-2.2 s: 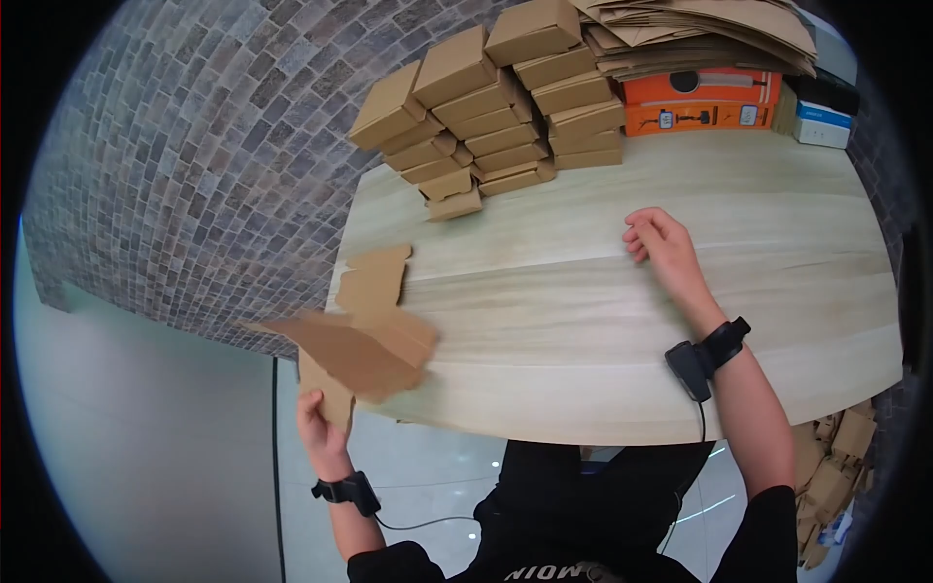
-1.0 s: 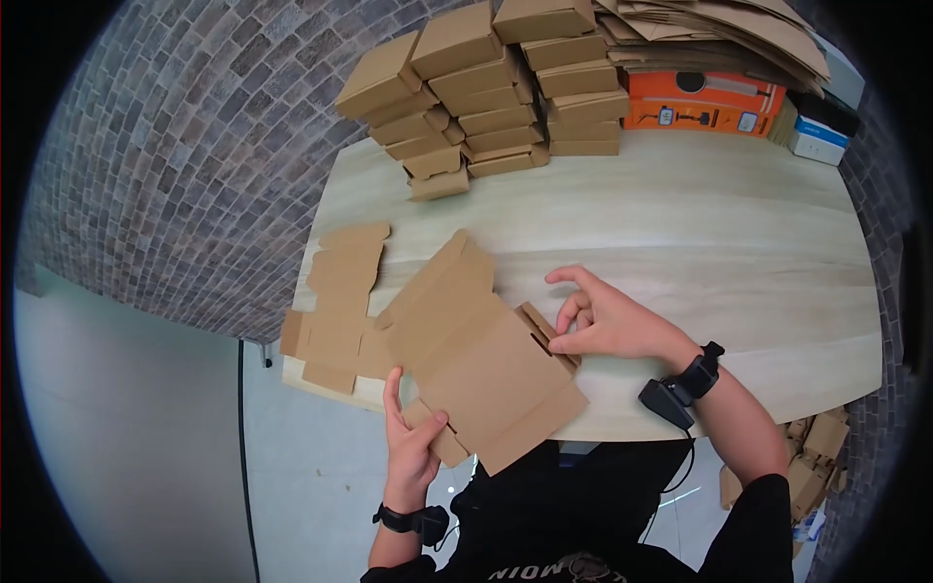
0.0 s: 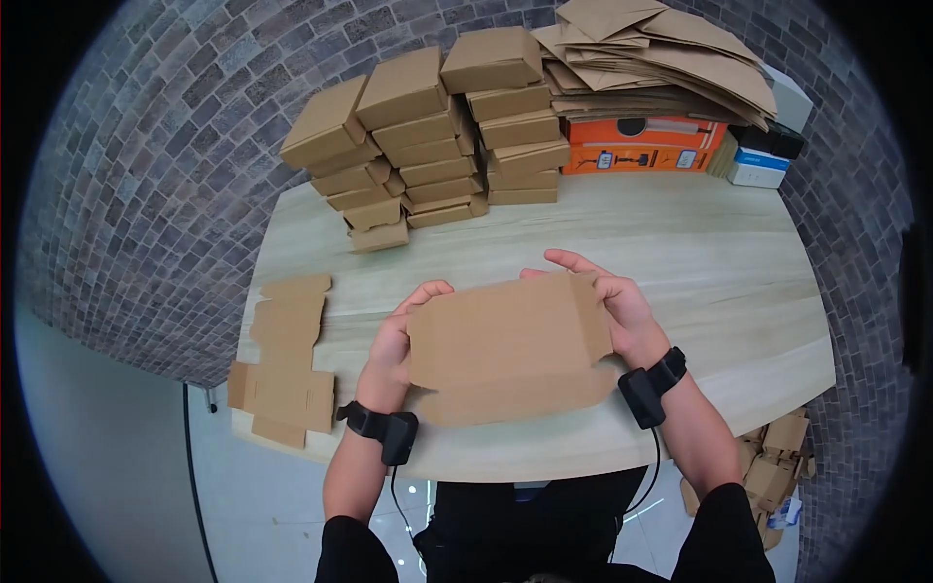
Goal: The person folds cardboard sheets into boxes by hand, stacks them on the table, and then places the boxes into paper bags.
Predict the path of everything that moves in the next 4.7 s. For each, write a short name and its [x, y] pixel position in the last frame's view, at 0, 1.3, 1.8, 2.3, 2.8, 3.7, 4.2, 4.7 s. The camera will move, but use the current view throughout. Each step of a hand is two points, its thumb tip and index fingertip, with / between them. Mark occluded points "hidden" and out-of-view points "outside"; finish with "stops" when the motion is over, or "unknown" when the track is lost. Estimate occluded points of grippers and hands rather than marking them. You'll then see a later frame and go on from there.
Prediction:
brown cardboard folding box: [507, 343] [524, 351] [527, 350] [506, 333] [516, 314] [519, 289] [520, 292] [501, 300]
left hand: [434, 313]/[444, 288] [456, 322]/[467, 300] [475, 325]/[465, 281] [441, 305]/[454, 289] [427, 297]/[463, 289] [452, 307]/[424, 260] [452, 311]/[448, 277] [451, 309]/[433, 272]
right hand: [588, 297]/[547, 254] [571, 317]/[532, 276] [570, 299]/[532, 280] [560, 284]/[539, 240] [523, 329]/[531, 261] [550, 283]/[564, 225] [573, 265]/[551, 246] [599, 249]/[573, 236]

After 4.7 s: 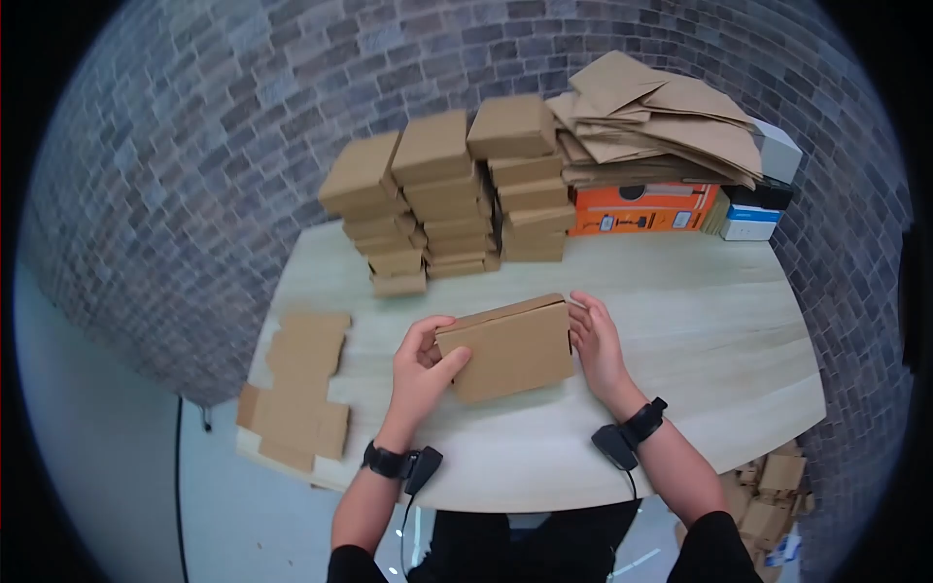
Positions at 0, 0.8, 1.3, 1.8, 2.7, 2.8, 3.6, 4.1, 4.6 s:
brown cardboard folding box: [507, 348] [425, 138] stops
brown cardboard folding box: [299, 389] [299, 389] [300, 394] [308, 386] [448, 305] [477, 300] [512, 367] [533, 372] [532, 384]
left hand: [466, 353]/[451, 320] [278, 197]/[274, 182] [244, 387]/[234, 390] [271, 417]/[259, 393] [409, 389]/[397, 313] [437, 374]/[429, 302] [445, 366]/[456, 329] [451, 374]/[463, 328] [474, 369]/[471, 324]
right hand: [597, 306]/[574, 293] [583, 310]/[569, 313] [581, 310]/[565, 313] [578, 312]/[564, 315] [609, 329]/[548, 310] [584, 346]/[545, 309] [566, 355]/[541, 314] [568, 348]/[552, 301] [551, 352]/[548, 304]

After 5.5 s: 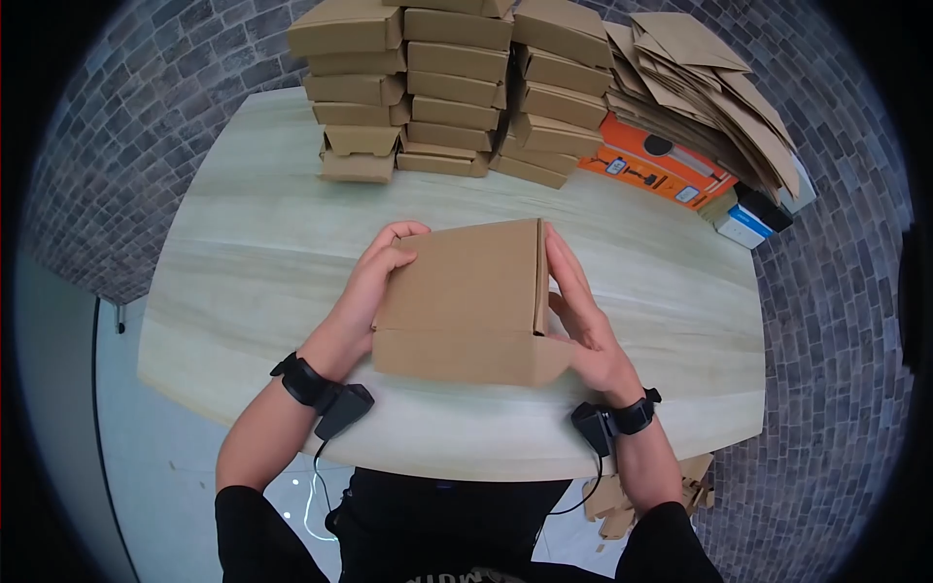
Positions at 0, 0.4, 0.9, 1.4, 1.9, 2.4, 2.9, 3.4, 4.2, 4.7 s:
brown cardboard folding box: [466, 299] [484, 305] [504, 287] [510, 283] [510, 286] [506, 290] [507, 287] [508, 288] [506, 285] [512, 272]
left hand: [411, 253]/[428, 230] [420, 241]/[443, 230] [438, 331]/[447, 221] [475, 319]/[441, 220] [477, 309]/[439, 208] [467, 312]/[451, 225] [455, 287]/[444, 220] [447, 285]/[455, 238] [462, 303]/[446, 244] [435, 278]/[427, 235]
right hand: [542, 345]/[550, 236] [514, 342]/[550, 242] [568, 286]/[565, 243] [593, 301]/[594, 234] [585, 287]/[609, 224] [575, 291]/[606, 223] [597, 283]/[581, 228] [596, 291]/[567, 245] [605, 270]/[572, 236] [559, 302]/[569, 263]

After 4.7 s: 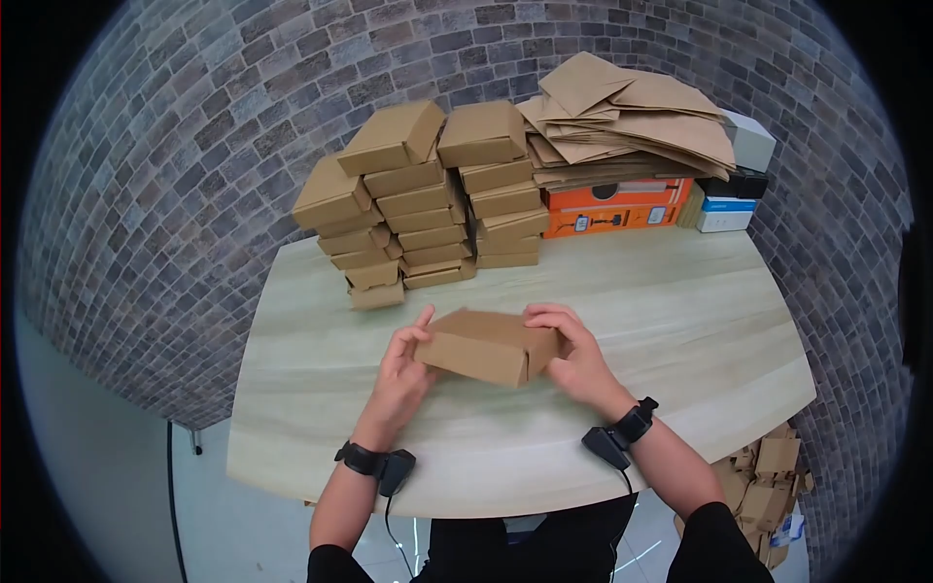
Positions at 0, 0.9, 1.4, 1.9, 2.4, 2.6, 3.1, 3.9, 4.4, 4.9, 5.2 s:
brown cardboard folding box: [488, 345] [468, 358] [480, 358] [472, 359] [468, 369] [471, 369] [466, 366] [475, 368] [500, 352] [489, 384] [494, 384]
left hand: [434, 363]/[424, 336] [416, 340]/[420, 315] [448, 364]/[451, 335] [458, 398]/[422, 319] [399, 343]/[411, 314] [410, 354]/[421, 319] [395, 348]/[418, 320] [417, 343]/[436, 339] [438, 360]/[451, 333] [439, 388]/[448, 334] [438, 392]/[454, 338]
right hand: [537, 356]/[529, 326] [506, 419]/[504, 325] [531, 367]/[521, 324] [506, 405]/[509, 326] [501, 413]/[505, 333] [502, 407]/[515, 319] [506, 400]/[512, 316] [503, 394]/[501, 333] [551, 319]/[537, 339] [536, 339]/[523, 330] [542, 333]/[524, 316]

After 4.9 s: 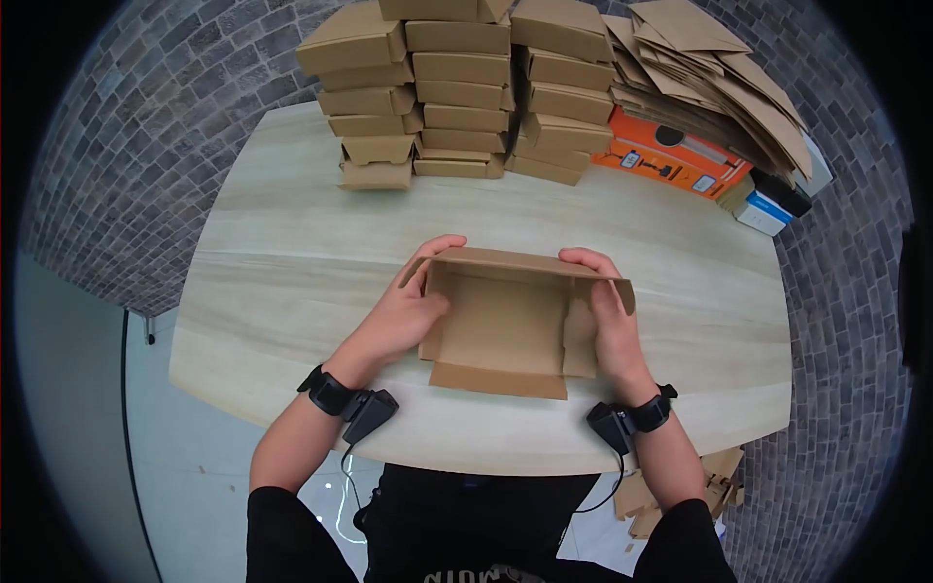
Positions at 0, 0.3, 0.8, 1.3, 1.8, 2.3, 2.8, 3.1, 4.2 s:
brown cardboard folding box: [510, 318] [515, 318] [516, 318] [513, 315] [495, 316] [509, 340] [506, 345] [496, 320] [532, 281]
left hand: [441, 308]/[465, 241] [439, 314]/[473, 248] [439, 317]/[476, 255] [462, 302]/[469, 244] [448, 296]/[440, 225] [479, 310]/[477, 264] [478, 317]/[495, 283] [449, 273]/[469, 255] [417, 250]/[464, 241]
right hand: [591, 278]/[566, 260] [593, 272]/[569, 243] [564, 287]/[552, 267] [538, 331]/[533, 271] [575, 353]/[574, 228] [568, 286]/[561, 264] [577, 285]/[558, 265] [606, 277]/[583, 220] [588, 292]/[573, 254]

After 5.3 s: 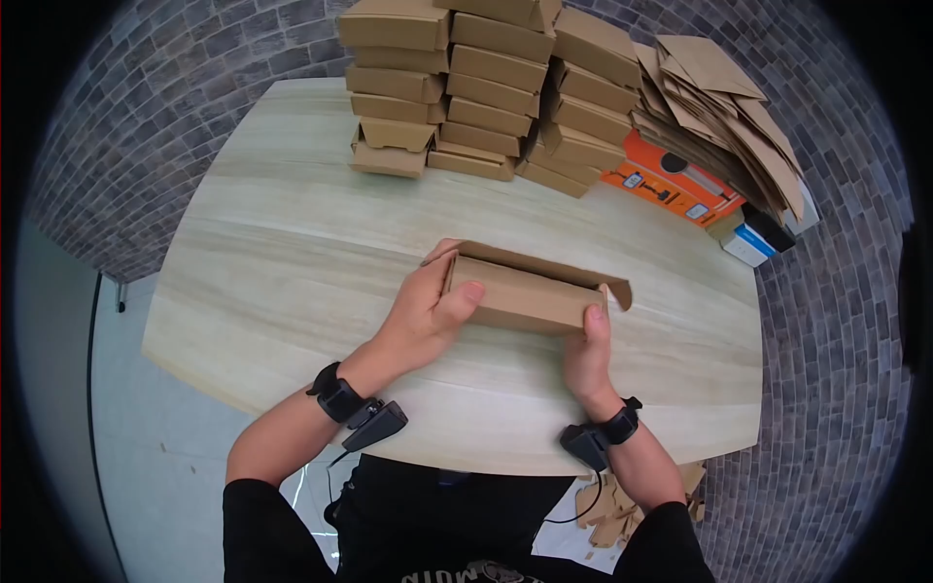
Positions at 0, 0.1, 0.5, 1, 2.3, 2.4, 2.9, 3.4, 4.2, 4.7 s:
brown cardboard folding box: [531, 289] [524, 286] [532, 282] [534, 285] [541, 288] [539, 289] [535, 290] [539, 298] [531, 297] [528, 269]
left hand: [494, 295]/[484, 253] [487, 288]/[471, 245] [489, 295]/[462, 226] [494, 292]/[468, 220] [501, 300]/[476, 230] [500, 295]/[474, 227] [494, 300]/[492, 260] [492, 290]/[503, 257] [490, 286]/[487, 244] [474, 239]/[470, 219]
right hand: [594, 304]/[577, 271] [591, 302]/[583, 275] [602, 297]/[590, 262] [605, 298]/[599, 250] [599, 300]/[621, 235] [597, 301]/[600, 242] [604, 296]/[591, 263] [614, 301]/[578, 261] [555, 324]/[565, 280] [575, 313]/[602, 272]

